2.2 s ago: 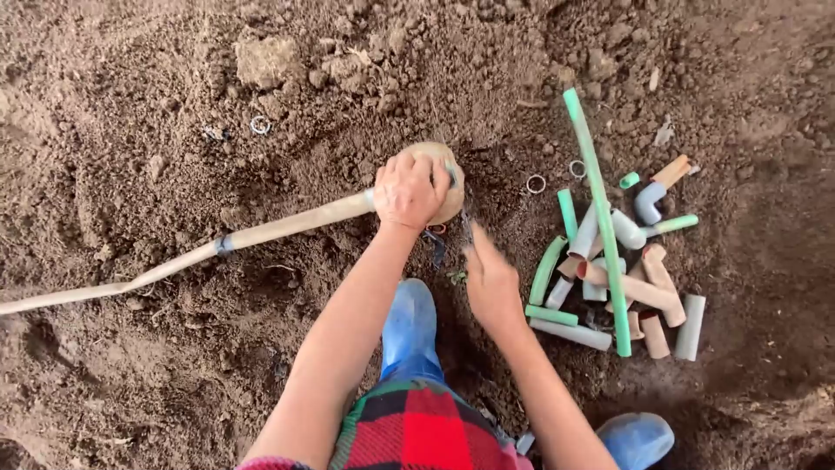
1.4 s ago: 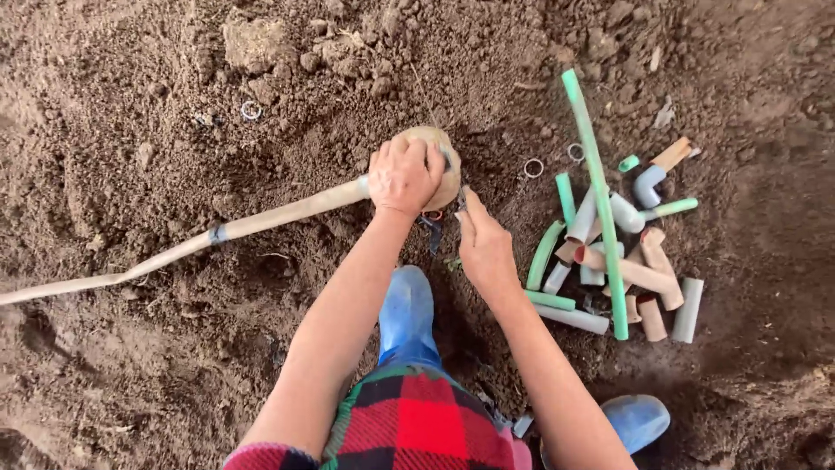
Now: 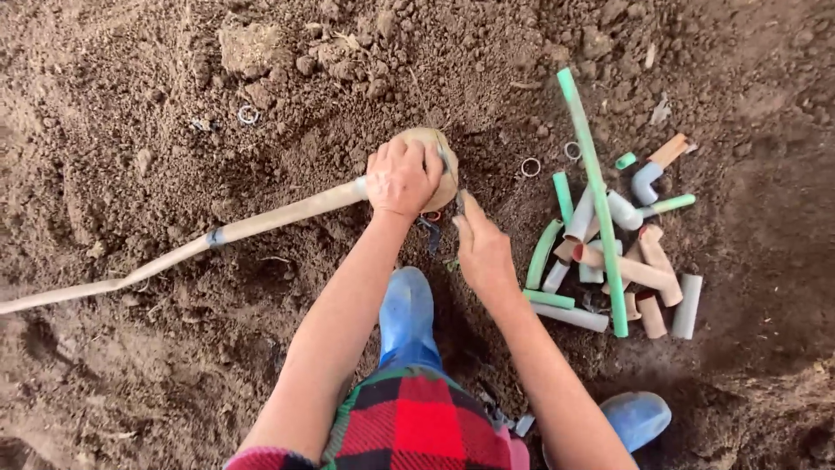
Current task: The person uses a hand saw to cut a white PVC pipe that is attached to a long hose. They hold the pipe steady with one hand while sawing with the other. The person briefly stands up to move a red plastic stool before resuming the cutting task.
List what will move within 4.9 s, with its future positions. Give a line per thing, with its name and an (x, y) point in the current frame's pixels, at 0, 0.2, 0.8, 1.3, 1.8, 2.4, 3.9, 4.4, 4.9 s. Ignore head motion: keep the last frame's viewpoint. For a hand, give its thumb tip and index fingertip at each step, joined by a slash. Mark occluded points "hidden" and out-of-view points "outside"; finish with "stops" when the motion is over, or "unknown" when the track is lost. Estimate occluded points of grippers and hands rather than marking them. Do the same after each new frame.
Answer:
hand saw with black handle: (454, 180) (464, 221) (455, 184) (453, 176) (453, 183) (459, 214) (468, 229) (457, 205) (457, 208)
right hand: (460, 215)/(464, 190) (473, 257)/(475, 229) (461, 217)/(463, 192) (459, 209)/(464, 186) (460, 218)/(463, 191) (468, 250)/(470, 223) (490, 278)/(487, 257) (476, 253)/(474, 234) (468, 251)/(467, 229)

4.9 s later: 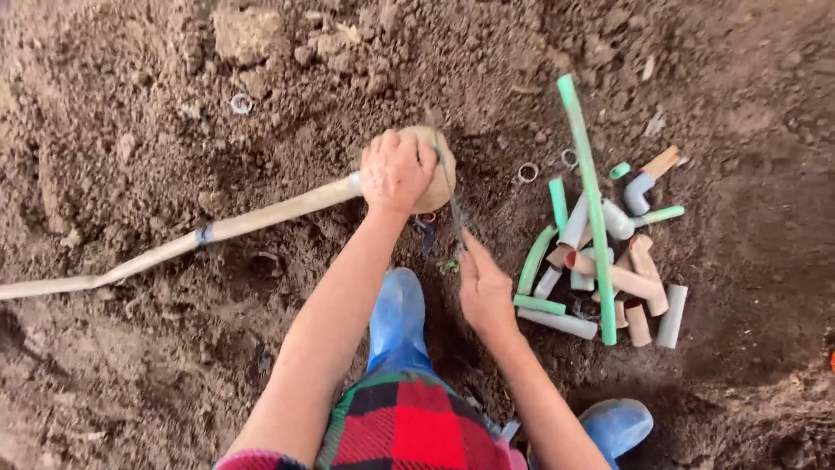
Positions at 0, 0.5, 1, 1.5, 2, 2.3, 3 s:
hand saw with black handle: (454, 209) (454, 215) (454, 213) (452, 206) (449, 206) (451, 211) (487, 225)
right hand: (465, 253)/(463, 230) (476, 267)/(472, 246) (472, 262)/(469, 242) (466, 243)/(465, 225) (462, 258)/(462, 235) (468, 264)/(468, 242) (506, 292)/(518, 258)

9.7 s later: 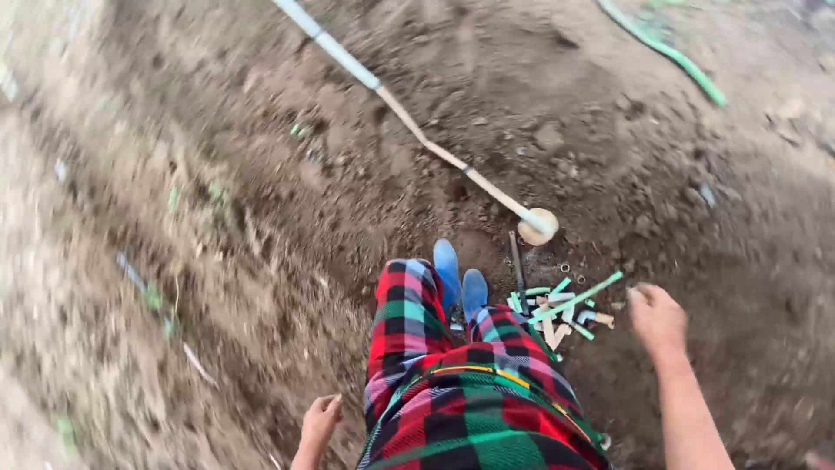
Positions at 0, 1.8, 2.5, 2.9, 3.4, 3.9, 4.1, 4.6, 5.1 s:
hand saw with black handle: (518, 268) (518, 268) (518, 268) (518, 268) (518, 268) (518, 268) (518, 268) (517, 265) (542, 274)
left hand: (339, 393)/(340, 397) (420, 256)/(419, 255) (449, 236)/(449, 235) (444, 218)/(446, 218) (515, 225)/(522, 216) (525, 221)/(540, 223) (524, 224)/(537, 222) (538, 228)/(540, 221) (535, 230)/(538, 225)
right hand: (628, 294)/(632, 290) (557, 303)/(560, 300) (526, 341)/(534, 337) (520, 311)/(530, 308) (537, 305)/(549, 307) (542, 310)/(555, 317) (533, 292)/(540, 291) (516, 288)/(524, 283) (520, 286)/(532, 284)

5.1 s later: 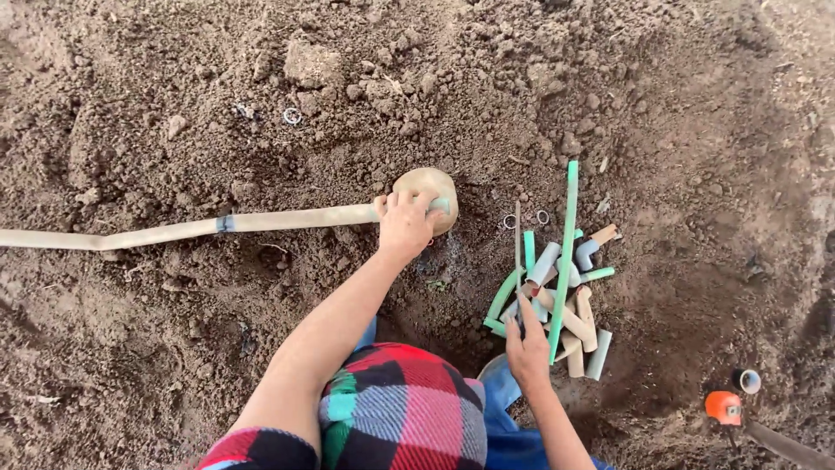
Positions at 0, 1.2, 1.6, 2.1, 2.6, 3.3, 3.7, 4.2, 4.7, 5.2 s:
hand saw with black handle: (518, 268) (455, 255) (444, 197) (455, 250) (455, 231) (454, 245) (447, 202) (450, 197) (451, 208) (455, 244)
right hand: (508, 321)/(518, 297) (465, 297)/(467, 276) (456, 237)/(458, 223) (462, 290)/(465, 268) (460, 268)/(462, 249) (459, 281)/(463, 260) (455, 243)/(461, 223) (455, 242)/(461, 221) (457, 246)/(461, 225) (458, 286)/(462, 265)

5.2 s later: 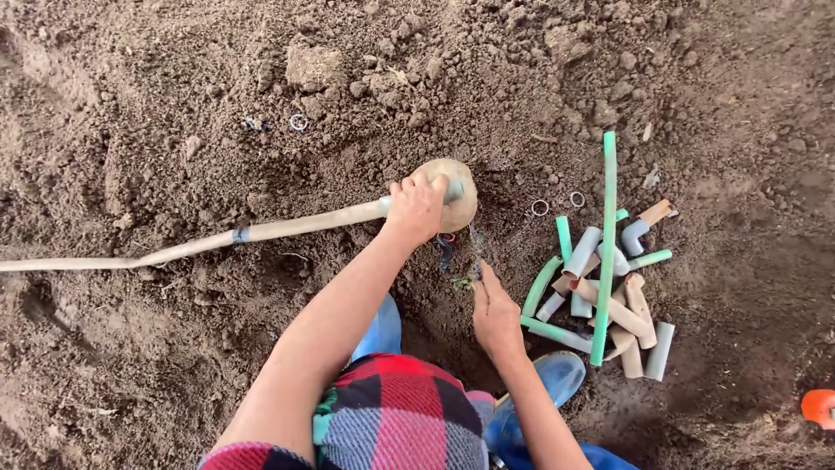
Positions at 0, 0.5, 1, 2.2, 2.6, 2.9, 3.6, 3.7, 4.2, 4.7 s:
hand saw with black handle: (474, 238) (467, 204) (474, 242) (478, 246) (541, 237) (496, 180) (513, 138) (495, 114) (459, 120) (420, 120)
long beige hose with white PVC pipe end: (241, 235) (241, 232) (241, 234) (242, 234) (238, 227) (235, 223) (224, 220) (218, 224) (216, 217) (189, 192)
left hand: (442, 209)/(435, 191) (440, 209)/(436, 192) (440, 209)/(435, 190) (440, 208)/(434, 190) (444, 215)/(431, 179) (429, 217)/(412, 167) (332, 182)/(315, 158) (237, 194)/(226, 194) (118, 233)/(131, 240) (118, 227)/(116, 227)
right hand: (478, 284)/(482, 259) (472, 244)/(477, 220) (480, 286)/(485, 262) (487, 285)/(493, 268) (500, 277)/(499, 273) (477, 211)/(477, 207) (487, 172)/(483, 170) (480, 157)/(478, 154) (446, 166)/(448, 172) (413, 165)/(416, 157)

